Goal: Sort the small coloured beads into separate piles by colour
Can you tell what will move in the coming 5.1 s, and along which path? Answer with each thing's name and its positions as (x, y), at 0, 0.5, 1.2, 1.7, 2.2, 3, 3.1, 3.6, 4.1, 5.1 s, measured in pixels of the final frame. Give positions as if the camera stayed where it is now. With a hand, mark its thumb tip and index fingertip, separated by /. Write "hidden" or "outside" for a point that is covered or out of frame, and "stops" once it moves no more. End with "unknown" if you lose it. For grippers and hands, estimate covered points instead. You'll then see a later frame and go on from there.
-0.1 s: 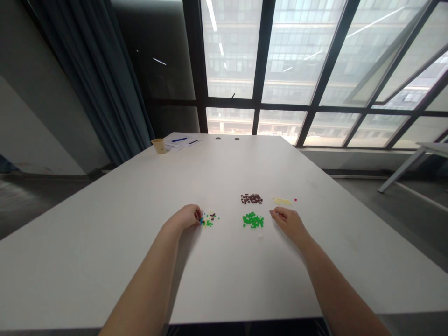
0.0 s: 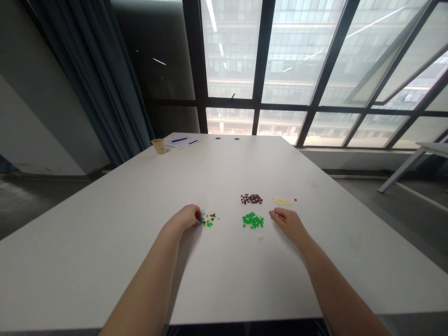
brown bead: hidden (203, 212) (244, 216) (248, 221) (248, 195) hidden hidden hidden hidden hidden
left hand: (196, 224)/(201, 221) (202, 215)/(206, 213) (245, 218)/(243, 208) (246, 222)/(246, 207) (214, 209)/(217, 203) (200, 220)/(204, 220) (200, 219)/(204, 220) (202, 217)/(208, 215) (243, 214)/(239, 207) (236, 206)/(233, 205)
right hand: (271, 212)/(280, 223) (271, 213)/(280, 224) (258, 220)/(257, 224) (252, 223)/(245, 218) (249, 195)/(247, 195) (246, 192)/(244, 192) (246, 194)/(245, 196) (257, 213)/(254, 217) stops

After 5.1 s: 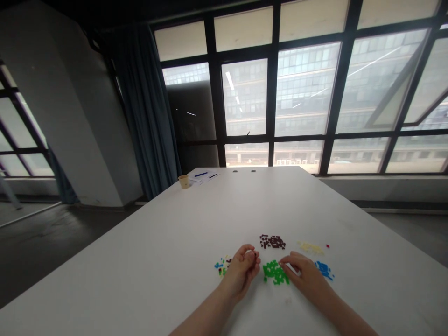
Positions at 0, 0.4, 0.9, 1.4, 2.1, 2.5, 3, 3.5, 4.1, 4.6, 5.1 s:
black bead: (258, 258) (260, 261) (263, 262) (268, 270) (293, 331) stops
blue bead: hidden hidden hidden hidden hidden hidden hidden hidden (226, 251) (260, 261) (265, 263)
left hand: (255, 252)/(252, 249) (256, 251)/(254, 251) (261, 258)/(258, 253) (270, 270)/(264, 261) (230, 242)/(230, 237) (216, 268)/(223, 261) (215, 263)/(224, 258) (213, 266)/(221, 264) (220, 255)/(229, 252) (259, 259)/(258, 250) (263, 264)/(262, 253)
right hand: (282, 263)/(279, 268) (281, 263)/(278, 268) (278, 265)/(272, 263) (272, 273)/(266, 271) (297, 335)/(292, 334) (309, 297)/(306, 302) (309, 303)/(307, 311) (307, 304)/(305, 313) (305, 301)/(304, 312) (274, 262)/(270, 265) (276, 267)/(270, 263)

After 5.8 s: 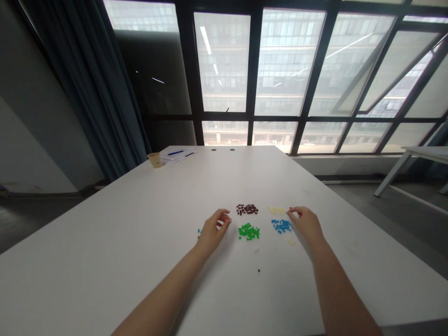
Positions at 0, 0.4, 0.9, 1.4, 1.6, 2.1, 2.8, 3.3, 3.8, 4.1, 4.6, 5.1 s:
blue bead: hidden hidden hidden hidden hidden (199, 227) (232, 224) (239, 232) (252, 228) (296, 218) hidden hidden
left hand: (230, 220)/(230, 214) (212, 210)/(212, 208) (195, 233)/(201, 229) (195, 229)/(201, 227) (195, 232)/(201, 229) (194, 230)/(200, 229) (232, 226)/(233, 223) (237, 235)/(240, 231) (239, 234)/(243, 229) (215, 220)/(216, 218) (202, 223)/(204, 222) (196, 232)/(204, 229)
right hand: (287, 213)/(286, 214) (294, 217)/(295, 219) (288, 208)/(294, 220) (286, 209)/(292, 221) (285, 209)/(294, 221) (284, 210)/(293, 222) (275, 214)/(285, 224) (250, 234)/(246, 231) (255, 228)/(252, 228) (296, 217)/(295, 217) (295, 218)/(294, 220) (291, 211)/(291, 212)

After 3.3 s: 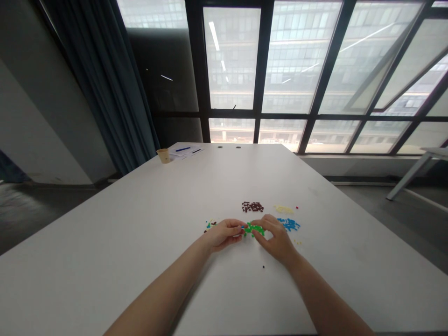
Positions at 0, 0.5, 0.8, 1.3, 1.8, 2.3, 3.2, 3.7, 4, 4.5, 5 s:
blue bead: (244, 228) (258, 224) (302, 217) hidden hidden hidden hidden hidden hidden hidden hidden
blue bead: hidden hidden hidden hidden (207, 224) (210, 217) (243, 225) (247, 231) (253, 226) (292, 228) hidden
left hand: (243, 231)/(245, 227) (244, 229)/(248, 225) (221, 215)/(221, 213) (208, 217)/(210, 217) (202, 225)/(210, 223) (210, 217)/(212, 218) (239, 220)/(240, 218) (246, 229)/(249, 228) (246, 226)/(249, 223) (226, 209)/(228, 206) (204, 220)/(208, 220)
right hand: (255, 230)/(251, 227) (260, 224)/(257, 224) (302, 216)/(301, 216) (301, 217)/(300, 219) (297, 210)/(297, 211) (297, 210)/(295, 211) (264, 221)/(261, 222) (250, 233)/(245, 230) (259, 225)/(255, 225) (295, 229)/(293, 228) (298, 221)/(297, 225)

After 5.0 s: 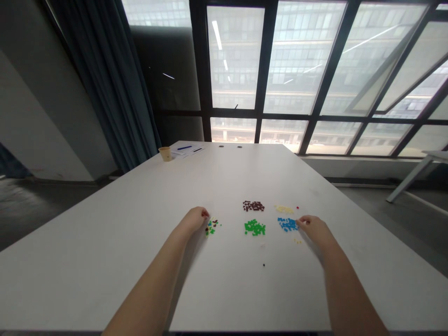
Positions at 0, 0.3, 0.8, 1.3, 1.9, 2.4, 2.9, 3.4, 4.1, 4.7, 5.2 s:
blue bead: hidden hidden hidden hidden hidden hidden (211, 222) (223, 207) (245, 223) (254, 230) (295, 220)
left hand: (205, 218)/(209, 219) (207, 224)/(210, 223) (203, 222)/(209, 222) (212, 224)/(212, 223) (210, 221)/(212, 222) (210, 222)/(213, 223) (209, 223)/(211, 225) (222, 207)/(226, 205) (243, 222)/(241, 219) (253, 231)/(251, 220) (238, 216)/(237, 208)
right hand: (298, 221)/(297, 225) (303, 234)/(294, 231) (302, 233)/(292, 229) (300, 235)/(292, 232) (300, 225)/(294, 224) (299, 226)/(293, 224) (299, 226)/(292, 224) (296, 225)/(290, 223) (256, 230)/(250, 224) (257, 229)/(255, 230) (295, 221)/(292, 221)

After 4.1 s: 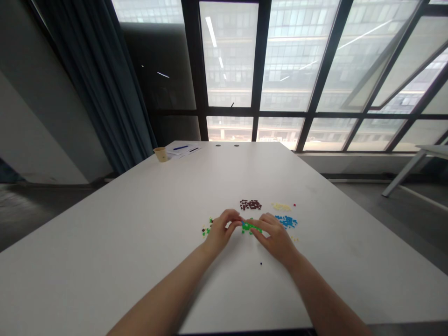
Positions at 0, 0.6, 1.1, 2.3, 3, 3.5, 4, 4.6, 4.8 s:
blue bead: (242, 222) (251, 229) (292, 217) hidden hidden hidden hidden hidden hidden
pale pink bead: hidden hidden hidden (208, 221) (244, 224) (249, 230) (251, 237) hidden hidden
left hand: (240, 221)/(238, 218) (250, 230)/(248, 219) (235, 215)/(234, 208) (208, 223)/(209, 222) (243, 225)/(245, 215) (247, 230)/(250, 217) (251, 235)/(251, 216) (217, 211)/(224, 205) (207, 214)/(212, 213)
right hand: (253, 229)/(247, 223) (254, 228)/(252, 229) (292, 218)/(290, 219) (291, 213)/(303, 223) (271, 219)/(281, 228) (262, 227)/(260, 229) (254, 238)/(249, 238) (264, 228)/(259, 230) (268, 222)/(264, 224)

